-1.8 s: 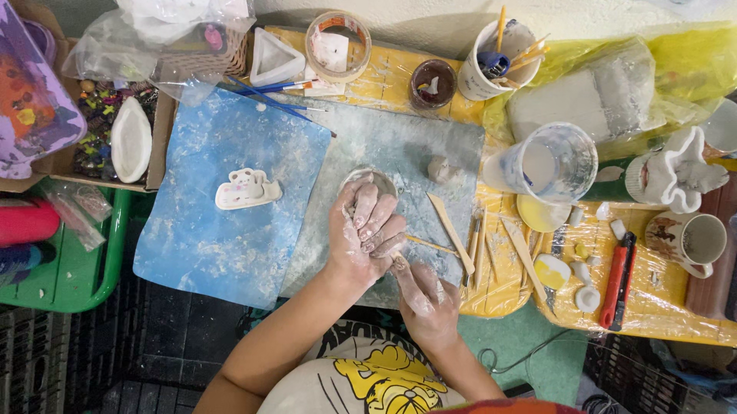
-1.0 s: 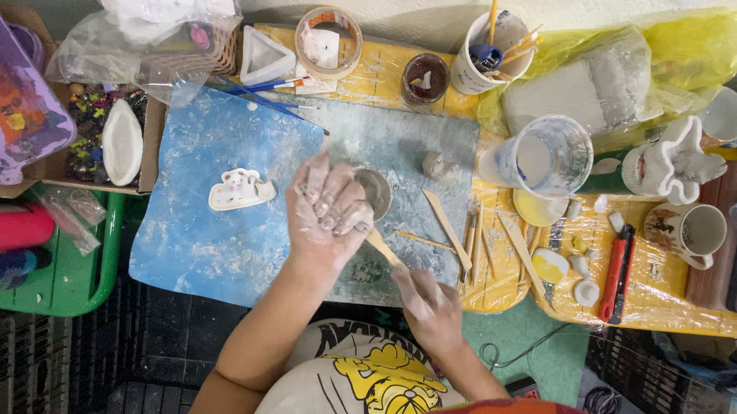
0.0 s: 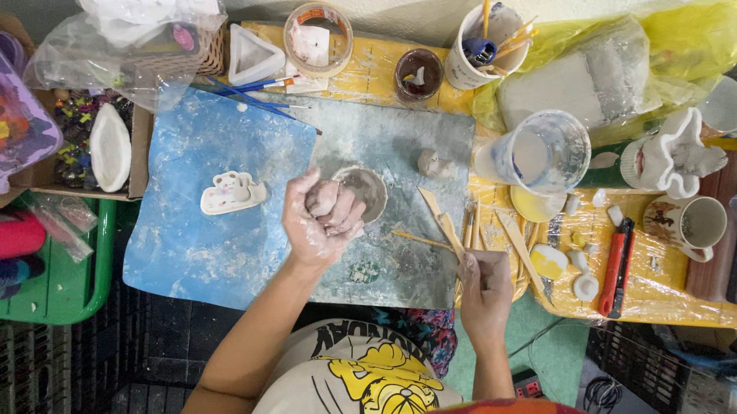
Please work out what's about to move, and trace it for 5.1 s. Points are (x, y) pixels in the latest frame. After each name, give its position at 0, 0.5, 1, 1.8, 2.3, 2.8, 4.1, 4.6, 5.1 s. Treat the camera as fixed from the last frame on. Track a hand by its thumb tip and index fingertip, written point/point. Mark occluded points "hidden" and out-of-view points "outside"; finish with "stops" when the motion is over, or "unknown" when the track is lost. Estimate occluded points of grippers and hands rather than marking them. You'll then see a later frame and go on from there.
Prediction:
lump of grey clay: (328, 205) (381, 200) (410, 187) (374, 217) (386, 213) (397, 210) (368, 219) (364, 234) (383, 250)
wooden sculpting tool: (456, 245) (471, 223) (470, 233) stops
left hand: (305, 169)/(311, 215) (361, 194)/(379, 160) (312, 197)/(345, 151) (292, 171)/(351, 131) (324, 157)/(325, 219) (311, 211)/(386, 194) (359, 229)/(361, 204) (347, 228)/(365, 211) (390, 256)/(387, 228)
right hand: (471, 259)/(470, 258) (450, 248)/(479, 221) (416, 193)/(407, 179) (363, 235)/(367, 218) (355, 247)/(398, 196) (372, 242)/(403, 216) (388, 252)/(372, 251) (380, 255)/(377, 237) (412, 255)/(397, 253)

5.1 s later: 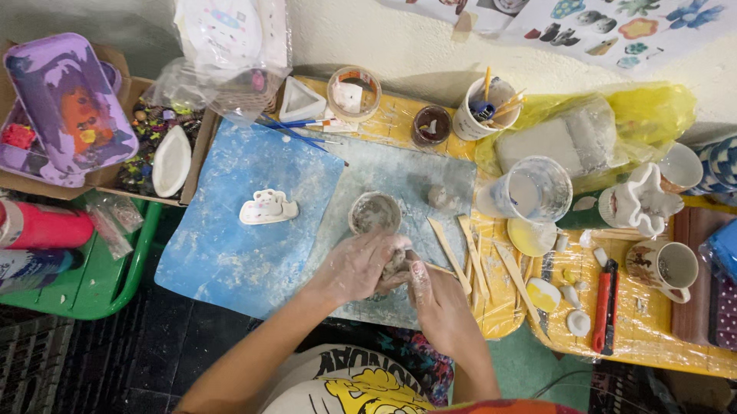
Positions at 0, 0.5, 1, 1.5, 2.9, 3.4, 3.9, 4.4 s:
lump of grey clay: (397, 262) (397, 260) (412, 256) (405, 263) (397, 264) (399, 260) (387, 273) (390, 268)
left hand: (402, 269)/(403, 241) (397, 265)/(399, 243) (415, 260)/(420, 225) (397, 288)/(409, 224) (390, 282)/(396, 261) (385, 276)/(391, 226) (385, 273)/(388, 248) (386, 265)/(395, 241)
right hand: (423, 264)/(408, 269) (407, 259)/(403, 247) (430, 259)/(417, 239) (400, 277)/(398, 264) (415, 274)/(394, 247) (405, 273)/(405, 240) (384, 299)/(401, 264) (396, 276)/(385, 262)

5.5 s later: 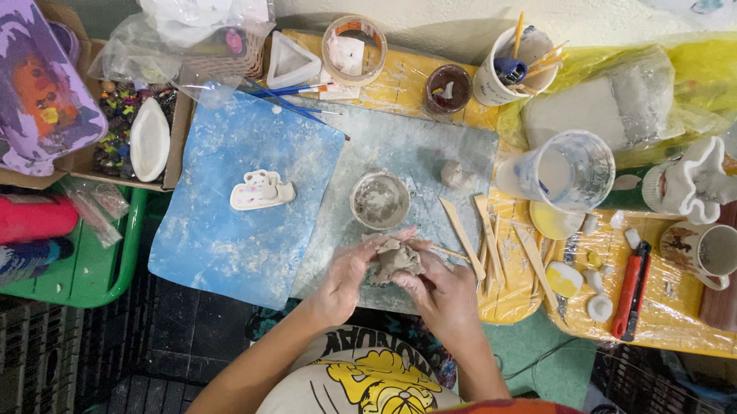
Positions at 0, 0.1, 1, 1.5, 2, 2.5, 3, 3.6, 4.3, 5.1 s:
lump of grey clay: (395, 261) (390, 266) (404, 281) (383, 267) (408, 261) (413, 278) (419, 265) (424, 267) (429, 268) hidden
left hand: (369, 257)/(400, 238) (402, 307)/(411, 248) (400, 292)/(416, 294) (394, 282)/(403, 278) (406, 266)/(426, 239) (398, 259)/(433, 272) (409, 260)/(426, 230) (385, 275)/(414, 228) (355, 247)/(390, 200) (402, 259)/(366, 215)
right hand: (392, 280)/(403, 261) (389, 287)/(418, 273) (399, 284)/(396, 253) (434, 288)/(437, 236) (412, 266)/(401, 254) (417, 274)/(400, 260) (438, 274)/(402, 255) (416, 257)/(412, 229) (446, 245)/(434, 277) (415, 244)/(387, 246)

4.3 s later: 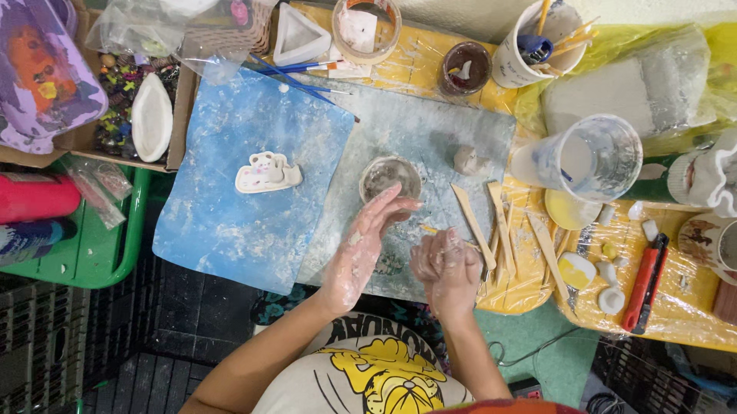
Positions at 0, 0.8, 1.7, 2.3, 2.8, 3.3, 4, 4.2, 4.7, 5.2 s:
small orange cup lined with clay: (389, 184) (389, 184) (389, 184) (389, 184) (382, 186) (362, 187) (400, 230) (396, 234) (391, 248) (389, 240)
lump of grey clay: (438, 259) hidden (458, 251) (421, 255) (395, 259) stops
wooden sculpting tool: (473, 225) (473, 225) (473, 225) (473, 225) (473, 225) (476, 223) (512, 253) (516, 272) (451, 281) (428, 290)
left hand: (361, 237)/(399, 187) (409, 249)/(373, 203) (347, 235)/(321, 182) (375, 229)/(341, 161) (389, 224)/(370, 155) (342, 212)/(361, 153) (366, 192)/(405, 195) (361, 198)/(404, 204) (389, 226)/(402, 214) (385, 231)/(397, 207)
right hand: (455, 234)/(442, 267) (423, 234)/(394, 235) (475, 236)/(460, 255) (423, 250)/(419, 266) (390, 276)/(393, 245) (475, 238)/(490, 229) (505, 264)/(503, 251) (522, 272)/(521, 262) (441, 281)/(441, 272) (422, 302)/(418, 282)

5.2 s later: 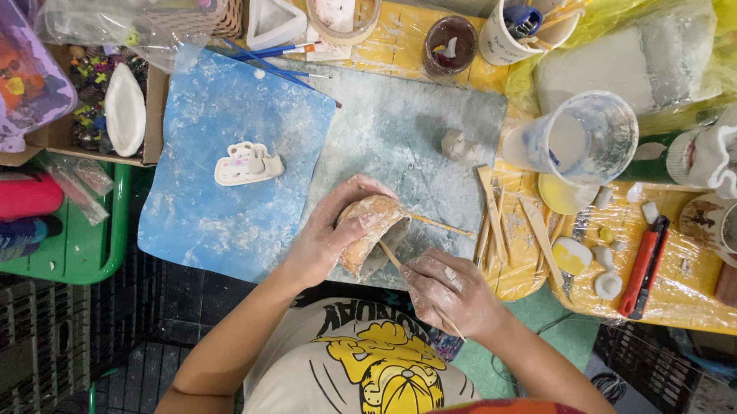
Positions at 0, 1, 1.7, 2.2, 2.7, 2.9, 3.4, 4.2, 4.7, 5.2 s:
small orange cup lined with clay: (373, 235) (341, 216) (336, 222) (342, 230) (363, 253) (352, 256) (367, 234) (379, 219) (386, 219) (386, 209)
wooden sculpting tool: (417, 284) (440, 277) (402, 281) (402, 280) (417, 276) (447, 266) (434, 272) (442, 258) (451, 242) (438, 240)
left hand: (368, 225)/(383, 198) (297, 212)/(330, 176) (295, 215)/(326, 182) (302, 222)/(333, 196) (329, 244)/(350, 221) (311, 248)/(341, 218) (331, 216)/(375, 199) (357, 179)/(398, 185) (373, 169)/(410, 190) (368, 169)/(396, 168)
right hand: (413, 294)/(408, 275) (448, 279)/(452, 273) (400, 287)/(400, 286) (400, 286)/(397, 283) (410, 291)/(421, 286) (451, 265)/(455, 264) (470, 287)/(462, 272) (460, 272)/(424, 233) (468, 248)/(431, 221) (460, 239)/(439, 212)

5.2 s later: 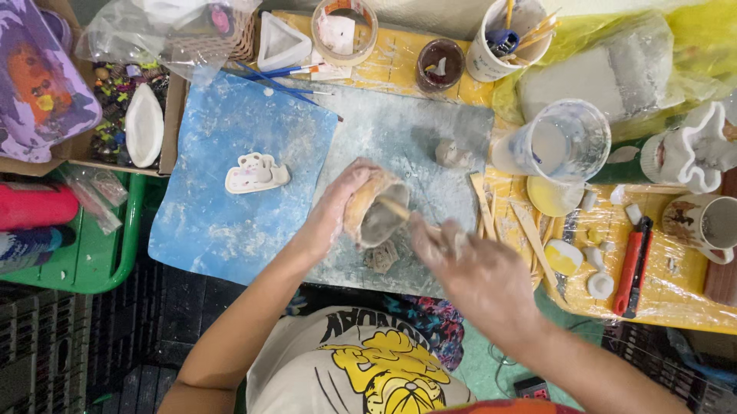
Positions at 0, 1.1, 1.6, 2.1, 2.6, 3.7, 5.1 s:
small orange cup lined with clay: (377, 208) (373, 200) (378, 200) (370, 194) (372, 193) (370, 209) (377, 205)
wooden sculpting tool: (420, 227) (416, 233) (435, 224) (389, 226) (414, 219) (390, 257) (414, 247)
left hand: (360, 172)/(387, 174) (339, 169)/(385, 160) (346, 165)/(398, 163) (336, 147)/(393, 160) (336, 154)/(387, 153) (334, 208)/(371, 171) (345, 198)/(377, 166)
right hand: (446, 235)/(426, 210) (445, 243)/(418, 218) (445, 240)/(422, 214) (436, 242)/(402, 212) (419, 245)/(407, 208) (409, 293)/(394, 245) (420, 265)/(409, 244)

